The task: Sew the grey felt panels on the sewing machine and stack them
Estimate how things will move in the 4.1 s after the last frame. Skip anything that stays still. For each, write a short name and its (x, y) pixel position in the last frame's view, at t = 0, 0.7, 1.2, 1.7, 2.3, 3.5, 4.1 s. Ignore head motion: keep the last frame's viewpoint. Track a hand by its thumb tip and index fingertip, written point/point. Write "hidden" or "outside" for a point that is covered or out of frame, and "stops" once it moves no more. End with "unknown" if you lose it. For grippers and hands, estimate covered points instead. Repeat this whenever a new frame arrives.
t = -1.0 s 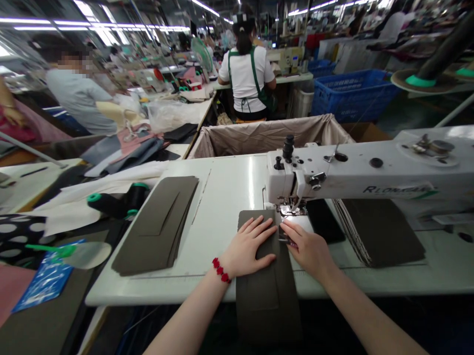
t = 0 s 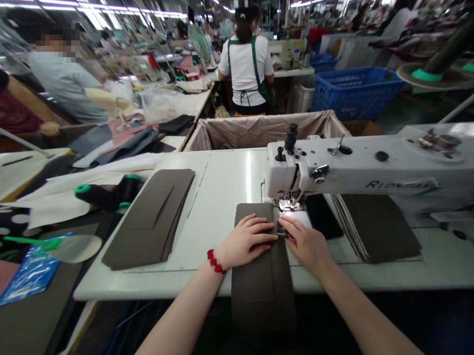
grey felt panel: (261, 261) (261, 241) (260, 223) (257, 205) (255, 189) hidden (255, 174)
left hand: (269, 247)/(279, 237) (268, 247)/(277, 237) (265, 239)/(276, 233) (265, 237)/(273, 229) (263, 233)/(270, 221) unknown

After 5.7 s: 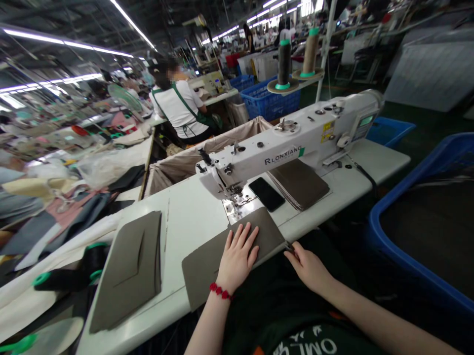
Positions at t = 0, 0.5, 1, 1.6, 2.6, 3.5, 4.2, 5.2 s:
grey felt panel: (230, 256) (231, 256) (230, 256) (230, 254) (231, 256) hidden (124, 267) (124, 267)
grey felt panel: (299, 181) (299, 181) (299, 181) (299, 181) (299, 181) (299, 181) (294, 189) (232, 256)
small thread snips: (291, 248) (298, 249) (288, 249) (289, 248) (316, 268) (278, 272) (299, 219) (242, 220)
right hand: (288, 254)/(289, 257) (298, 252)/(303, 257) (287, 254)/(291, 262) (288, 253)/(291, 259) (314, 270)/(321, 271) (283, 273)/(281, 271) (302, 222)/(293, 215) (245, 220)/(236, 211)

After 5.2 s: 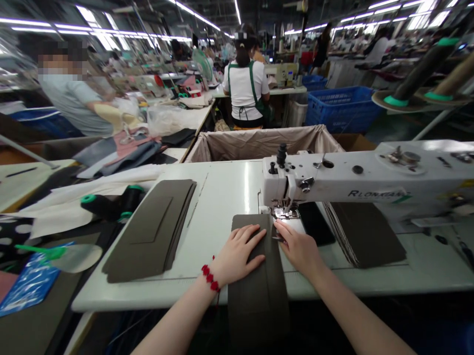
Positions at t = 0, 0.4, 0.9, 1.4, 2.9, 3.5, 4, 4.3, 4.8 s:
grey felt panel: (256, 276) (259, 274) (252, 233) hidden (255, 234) (254, 212) (251, 200) (250, 192) (249, 188)

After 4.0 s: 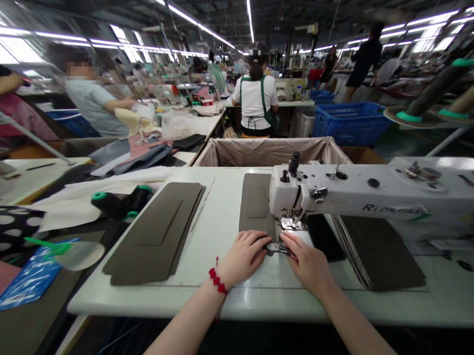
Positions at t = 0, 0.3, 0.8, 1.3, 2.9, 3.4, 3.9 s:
grey felt panel: (258, 207) (258, 199) (257, 194) (254, 195) hidden (264, 301) (262, 299)
small thread snips: (287, 252) (286, 252) (287, 253) (286, 253) (341, 314) outside (344, 334)
left hand: (265, 251)/(274, 240) (265, 249)/(271, 232) (265, 249)/(269, 228) (265, 251)/(268, 228) unknown
right hand: (293, 254)/(281, 235) (295, 254)/(281, 237) (295, 255)/(280, 237) (296, 255)/(280, 238) (334, 312)/(321, 288) outside (344, 345)/(342, 346)

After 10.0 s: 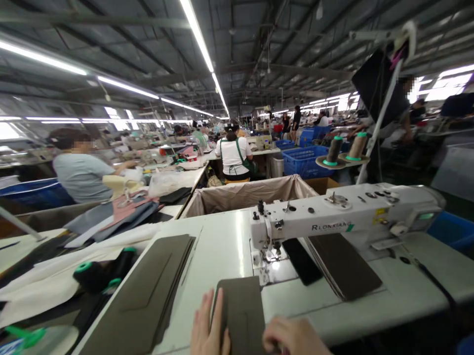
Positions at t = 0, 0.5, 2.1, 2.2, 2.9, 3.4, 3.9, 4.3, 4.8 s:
grey felt panel: (241, 330) (243, 338) (258, 320) (256, 318) (257, 319) (258, 319) (255, 310) (252, 288) (250, 266)
small thread snips: (278, 346) (265, 282) (273, 285) stops
left hand: (220, 332)/(226, 301) (242, 319)/(245, 291) (263, 299)/(264, 271) (263, 300)/(264, 271) unknown
right hand: (278, 340)/(267, 335) (276, 285)/(260, 267) (280, 286)/(267, 268) (281, 286)/(267, 268) unknown

